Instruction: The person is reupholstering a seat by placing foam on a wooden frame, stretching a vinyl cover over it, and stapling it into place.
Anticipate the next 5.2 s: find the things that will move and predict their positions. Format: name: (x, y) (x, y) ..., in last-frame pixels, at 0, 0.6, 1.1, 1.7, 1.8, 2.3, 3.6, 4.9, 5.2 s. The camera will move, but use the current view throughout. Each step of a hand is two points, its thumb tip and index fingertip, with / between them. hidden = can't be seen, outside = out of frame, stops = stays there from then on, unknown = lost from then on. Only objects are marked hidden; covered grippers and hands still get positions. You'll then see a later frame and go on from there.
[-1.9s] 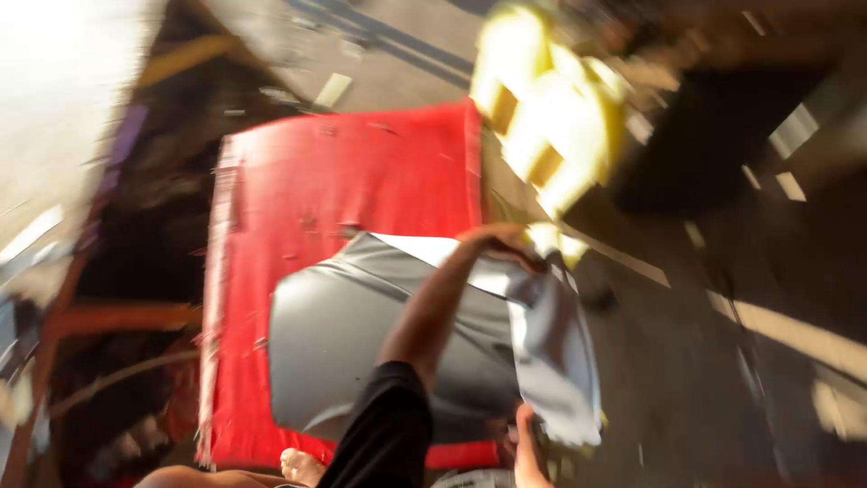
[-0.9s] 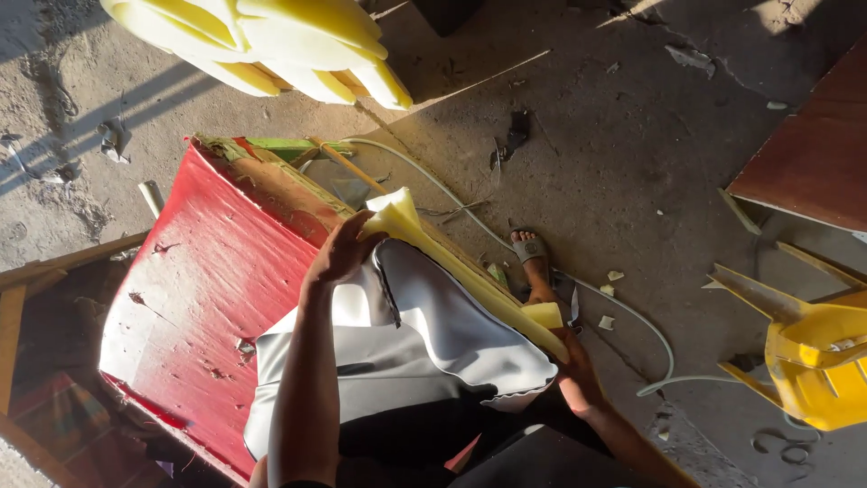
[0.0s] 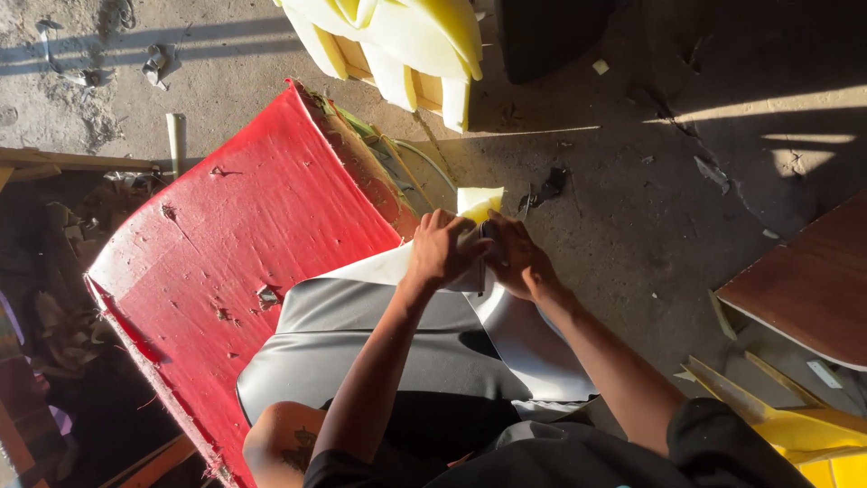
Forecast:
wooden seat with foam and black vinyl cover: (413, 339) (403, 348) (409, 337) (407, 347) (405, 347) (403, 336) (418, 346) (415, 321) (417, 332)
left hand: (480, 238)/(467, 227) (470, 246)/(464, 237) (466, 209)/(460, 214) (477, 213)/(467, 228) (477, 220)/(467, 232) (496, 227)/(480, 207) (584, 359)/(589, 338) (566, 369)/(567, 351) (573, 365)/(568, 354)
right hand: (486, 259)/(490, 210) (455, 290)/(476, 253) (504, 214)/(513, 238) (507, 229)/(506, 249) (509, 243)/(507, 255) (495, 237)/(503, 254) (524, 381)/(561, 362) (612, 465)/(602, 466) (589, 403)/(580, 407)

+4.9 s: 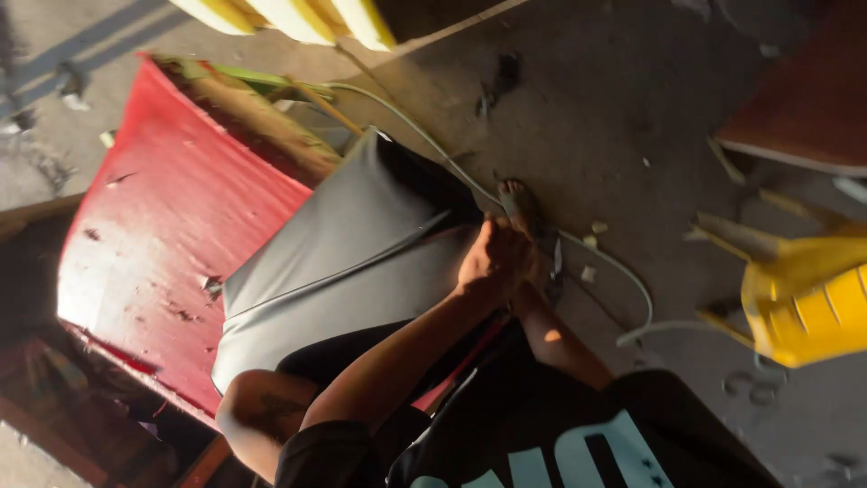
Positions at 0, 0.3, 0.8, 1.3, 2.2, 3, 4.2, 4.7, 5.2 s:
wooden seat with foam and black vinyl cover: (366, 264) (371, 275) (354, 281) (320, 320) (340, 321) (342, 312) (345, 307) (343, 305) (310, 329)
left hand: (525, 269)/(522, 250) (530, 263)/(524, 253) (548, 287)/(539, 296) (386, 304)/(358, 289) (329, 429)/(353, 431) (427, 386)/(443, 364) (359, 456)/(372, 447) (415, 429)/(419, 436) (261, 452)/(257, 451)
right hand: (607, 349)/(599, 352) (575, 295)/(568, 301) (432, 259)/(428, 202) (390, 298)/(323, 259) (238, 284)/(274, 257) (280, 248)/(294, 242) (305, 198)/(321, 187) (305, 192)/(324, 180) (411, 222)/(411, 172)

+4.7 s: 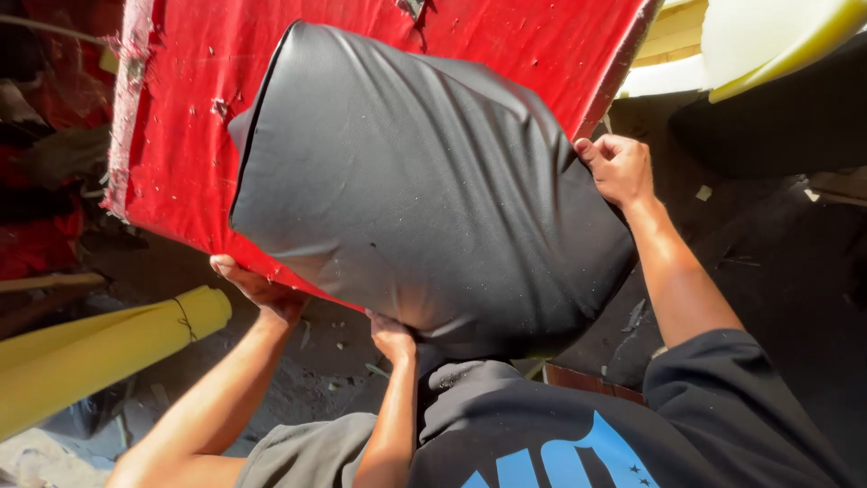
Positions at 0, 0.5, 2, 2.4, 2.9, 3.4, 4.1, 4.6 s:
wooden seat with foam and black vinyl cover: (427, 197) (434, 206) (473, 215) (373, 141) (398, 124) (378, 147) (327, 150) (273, 154)
left hand: (294, 307)/(284, 312) (214, 174)/(195, 154) (97, 74)/(161, 64) (147, 163)/(118, 114) (239, 218)/(212, 210) (220, 263)/(232, 258) (197, 235)/(218, 234) (205, 243)/(216, 245)
right hand: (574, 145)/(588, 166) (585, 293)/(628, 278) (771, 390)/(738, 287) (600, 261)/(598, 254) (610, 186)/(642, 198) (442, 253)/(481, 218) (155, 167)/(178, 117) (219, 160)/(224, 122)

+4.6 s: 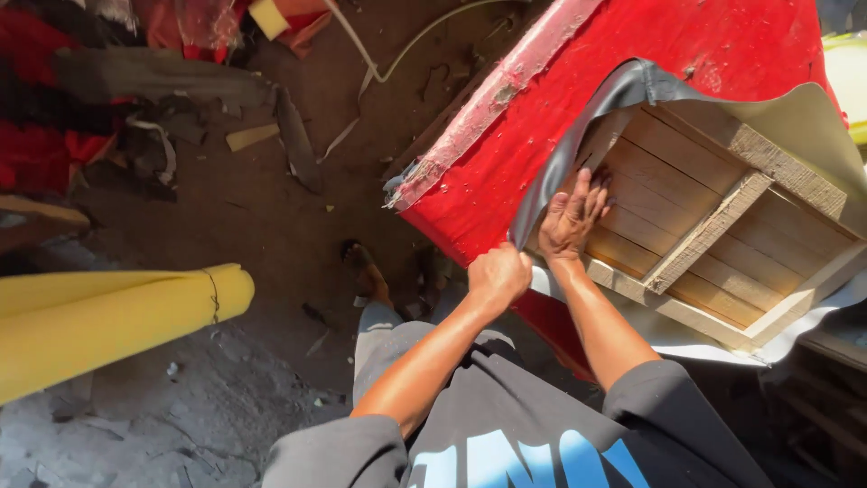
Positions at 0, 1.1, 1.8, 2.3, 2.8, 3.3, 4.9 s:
wooden seat with foam and black vinyl cover: (707, 228) (704, 223) (718, 228) (665, 188) (715, 218) (694, 221) (691, 249)
pneumatic staple gun: outside outside outside outside outside (480, 191) (591, 112)
left hand: (520, 257)/(508, 259) (566, 259)/(556, 265) (542, 269)/(523, 256) outside outside (474, 216)/(477, 218) (587, 166)/(608, 139)
right hand: (560, 196)/(586, 171) (601, 194)/(595, 183) (555, 224)/(567, 237) (572, 227)/(577, 240) (578, 224)/(574, 232) (569, 223)/(568, 230) (588, 227)/(593, 231)

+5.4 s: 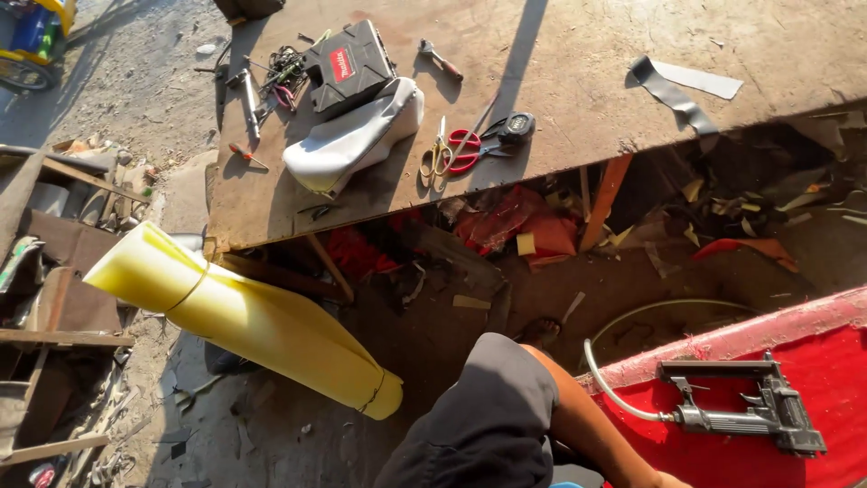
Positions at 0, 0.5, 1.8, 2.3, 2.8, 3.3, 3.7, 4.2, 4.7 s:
pneumatic staple gun: (745, 404) (745, 404) (745, 404) (745, 404) (730, 407) (638, 427) (671, 487) outside (646, 473)

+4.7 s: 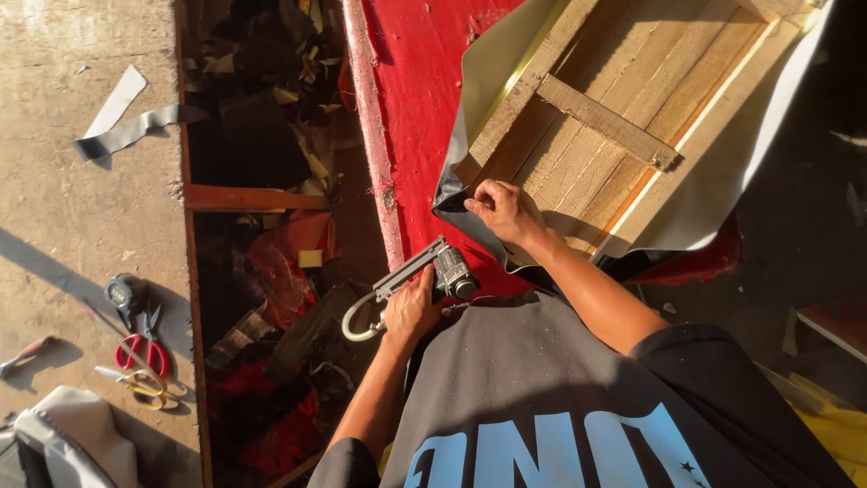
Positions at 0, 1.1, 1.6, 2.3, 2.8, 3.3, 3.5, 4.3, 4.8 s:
wooden seat with foam and black vinyl cover: (610, 125) (607, 120) (621, 105) (618, 95) (620, 86) (602, 96) (596, 98) (595, 101) (596, 108)
pneumatic staple gun: (431, 275) (439, 288) (439, 288) (439, 288) (439, 288) (439, 288) (439, 288) (442, 267) (453, 282)
left hand: (446, 305)/(432, 269) (509, 233)/(506, 223) (546, 173)/(528, 173) (549, 147)/(539, 136) (542, 144)/(534, 136) (513, 174)/(507, 169) (499, 189)/(496, 182) (462, 296)/(434, 256) (467, 306)/(463, 310)
right hand: (468, 206)/(483, 206) (539, 246)/(561, 250) (585, 182)/(609, 204) (547, 211)/(608, 198) (586, 157)/(599, 198) (516, 207)/(549, 204) (497, 216)/(527, 217) (485, 220)/(516, 227) (487, 221)/(508, 231)

